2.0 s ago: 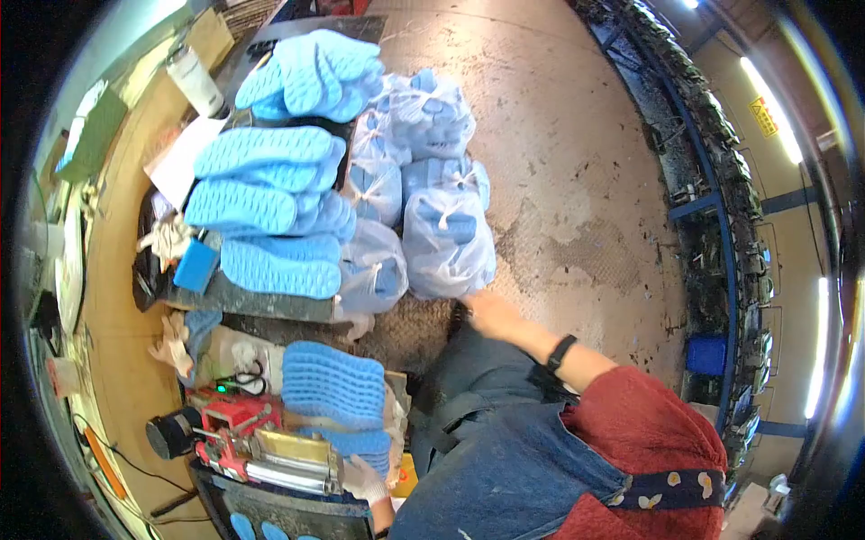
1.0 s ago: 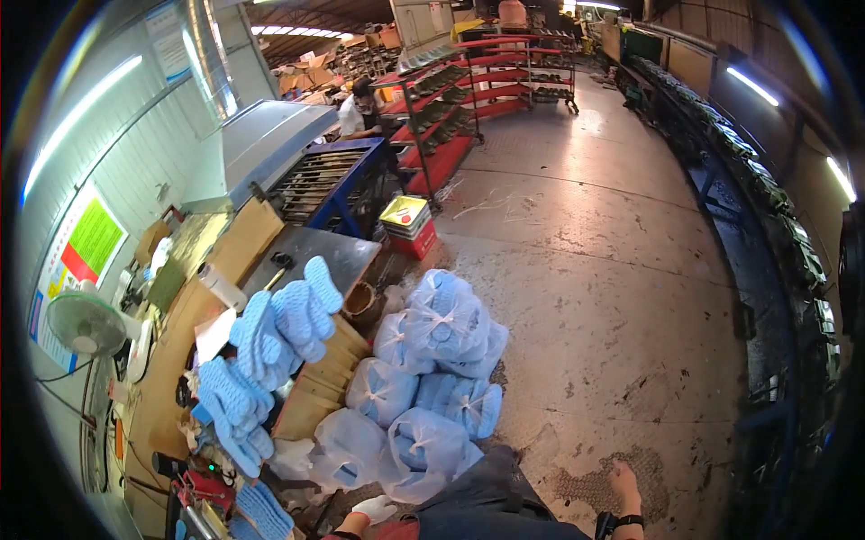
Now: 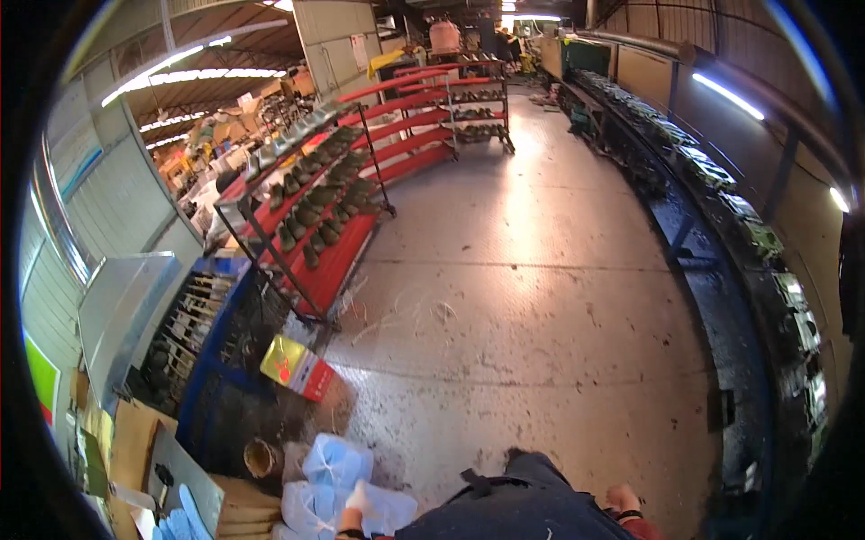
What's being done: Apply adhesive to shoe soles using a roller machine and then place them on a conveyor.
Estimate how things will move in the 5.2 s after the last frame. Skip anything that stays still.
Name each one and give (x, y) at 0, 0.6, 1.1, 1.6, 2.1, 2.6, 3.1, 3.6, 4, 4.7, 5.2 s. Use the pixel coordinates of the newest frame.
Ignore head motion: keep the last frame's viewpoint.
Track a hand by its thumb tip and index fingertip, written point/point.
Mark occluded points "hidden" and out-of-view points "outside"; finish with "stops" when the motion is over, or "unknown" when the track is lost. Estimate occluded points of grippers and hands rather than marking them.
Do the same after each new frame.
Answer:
empty red shelf rack: (408, 124) (408, 124) (408, 124) (408, 124) (408, 124) (408, 124) (368, 105) (380, 102) (386, 97) (368, 95) (358, 92)
left hand: (368, 504)/(355, 480) (387, 393)/(380, 396) (385, 260)/(379, 264) (392, 251)/(389, 259) (388, 107)/(385, 111) (345, 94)/(344, 104) (349, 97)/(347, 107) (366, 88)/(367, 99) (369, 84)/(370, 92) (352, 112)/(351, 119) (315, 158)/(316, 164)
right hand: (594, 497)/(595, 497) (567, 311)/(570, 312) (561, 259)/(564, 262) (453, 136)/(453, 136) (439, 106)/(438, 107) (414, 80)/(413, 85) (417, 81)/(418, 82) (432, 82)/(434, 75) (435, 79)/(438, 74) (371, 95)/(372, 98) (313, 123)/(314, 126)

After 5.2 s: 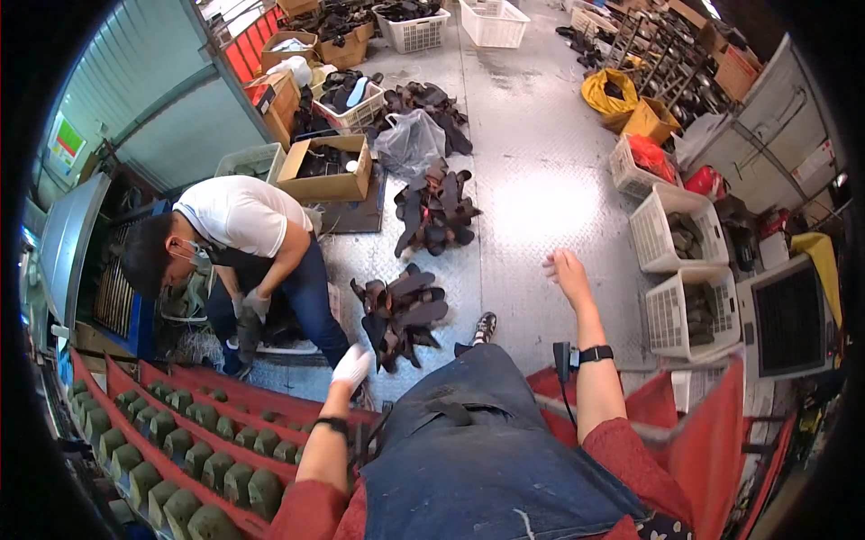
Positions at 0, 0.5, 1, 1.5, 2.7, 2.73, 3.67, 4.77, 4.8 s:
left hand: (375, 355)/(370, 357) (375, 397)/(373, 403) (378, 299)/(373, 308) (392, 301)/(393, 311) (493, 246)/(495, 256) (500, 240)/(502, 250) (528, 261)/(534, 268) (528, 272)/(530, 280) (530, 272)/(532, 279)
right hand: (559, 256)/(550, 262) (590, 286)/(587, 295) (587, 223)/(585, 231) (555, 172)/(558, 179) (513, 109)/(513, 112) (517, 107)/(517, 110) (486, 110)/(478, 99) stops

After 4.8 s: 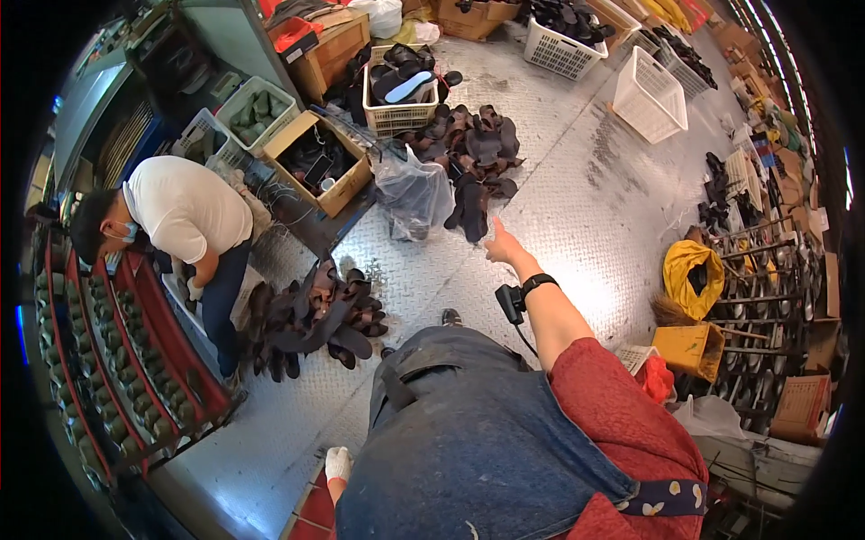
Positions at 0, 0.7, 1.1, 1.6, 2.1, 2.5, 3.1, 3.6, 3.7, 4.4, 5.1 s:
left hand: (344, 449)/(345, 452) (368, 452)/(375, 464) (369, 454)/(372, 458) (371, 457)/(369, 454) (370, 457)/(369, 455) (373, 456)/(373, 454) (380, 453)/(353, 450) (378, 451)/(362, 449) (379, 455)/(365, 453) (380, 455)/(369, 455) (376, 476)/(369, 477)
right hand: (485, 245)/(495, 217) (482, 236)/(488, 208) (477, 236)/(480, 208) (473, 239)/(476, 210) (472, 243)/(475, 214) (470, 244)/(472, 215) (465, 245)/(466, 214) (338, 261)/(351, 263) (268, 397)/(269, 399) outside (429, 264)/(430, 267)

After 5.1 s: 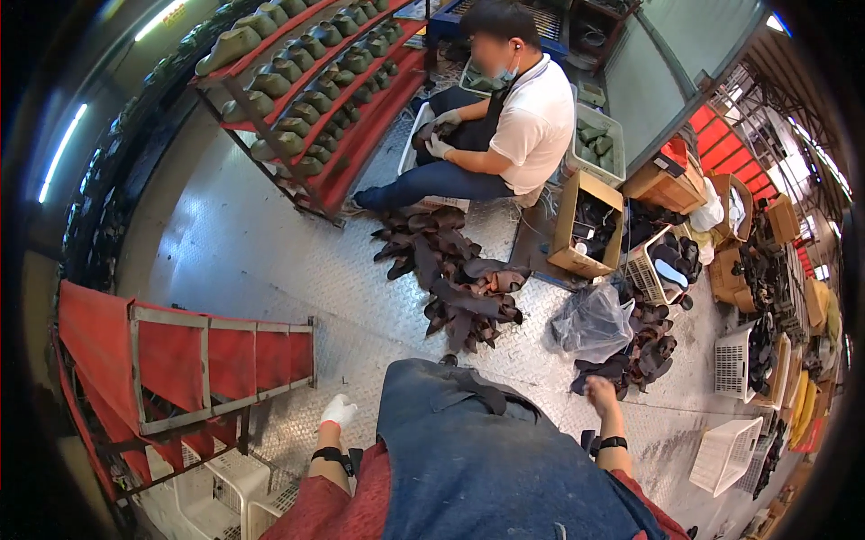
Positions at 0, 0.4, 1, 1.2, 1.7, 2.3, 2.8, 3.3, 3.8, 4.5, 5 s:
left hand: (354, 407)/(343, 397) (343, 447)/(334, 439) (278, 372)/(277, 364) (269, 315)/(269, 310) (242, 267)/(243, 269) (235, 215)/(238, 216) (228, 209)/(231, 210) (263, 212)/(268, 214) (238, 221)/(243, 222) (194, 260)/(196, 263) (174, 151)/(175, 151)
right hand: (590, 378)/(586, 379) (567, 370)/(565, 375) (490, 336)/(488, 338) (466, 334)/(466, 334) (513, 301)/(547, 306) (419, 311)/(448, 324) (413, 294)/(441, 301) (517, 443)/(544, 456) (476, 368)/(506, 384) (363, 219)/(377, 215) (288, 229)/(293, 230)

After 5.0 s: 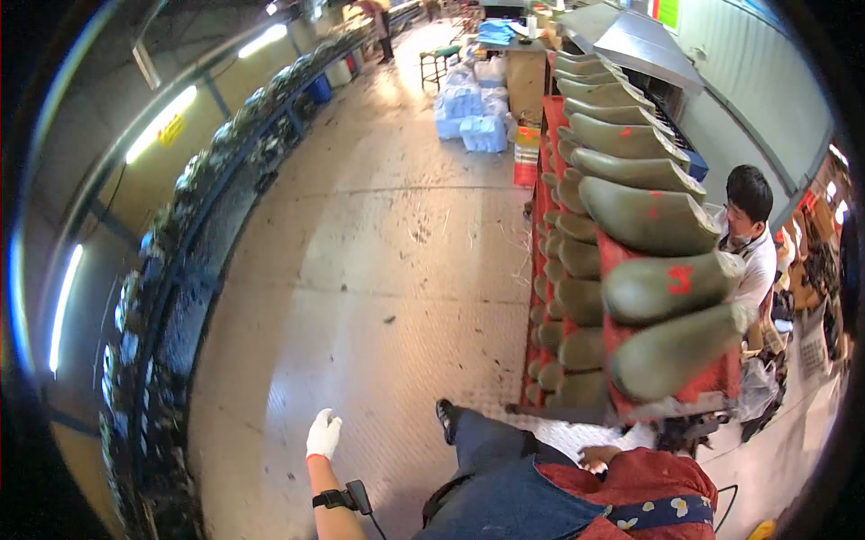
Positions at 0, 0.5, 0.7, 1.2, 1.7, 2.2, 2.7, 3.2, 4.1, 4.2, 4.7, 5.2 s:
left hand: (337, 425)/(328, 415) (355, 358)/(350, 359) (319, 321)/(317, 325) (322, 172)/(320, 175) (318, 187)/(317, 191) (352, 91)/(350, 94) (360, 91)/(359, 94) (394, 58)/(393, 60) (459, 50)/(459, 51) (457, 52)/(456, 54) (467, 52)/(465, 55) (468, 51)/(469, 53)
right hand: (574, 459)/(568, 454) (487, 411)/(488, 409) (495, 391)/(497, 389) (452, 223)/(455, 224) (376, 54)/(375, 54) (372, 14)/(368, 14) outside/(400, 2) outside (494, 41)/(500, 41) (492, 43)/(498, 43) (488, 43)/(493, 45) (493, 37)/(497, 39)

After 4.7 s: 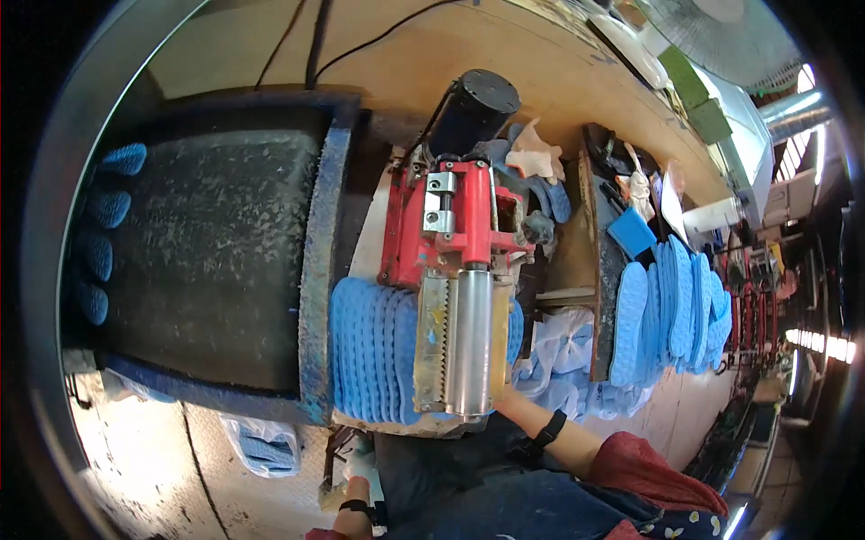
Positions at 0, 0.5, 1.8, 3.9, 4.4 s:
blue shoe sole: hidden hidden (387, 376) (141, 300) (141, 300)
blue shoe sole: hidden hidden hidden (248, 363) (174, 218)
left hand: (376, 450)/(366, 451) (321, 444)/(317, 434) (345, 367)/(379, 358) (212, 350)/(233, 326) (157, 224)/(134, 210)
right hand: (458, 375)/(463, 353) (486, 354)/(487, 334) (409, 344)/(416, 321) (476, 332)/(478, 325) (491, 343)/(495, 329)

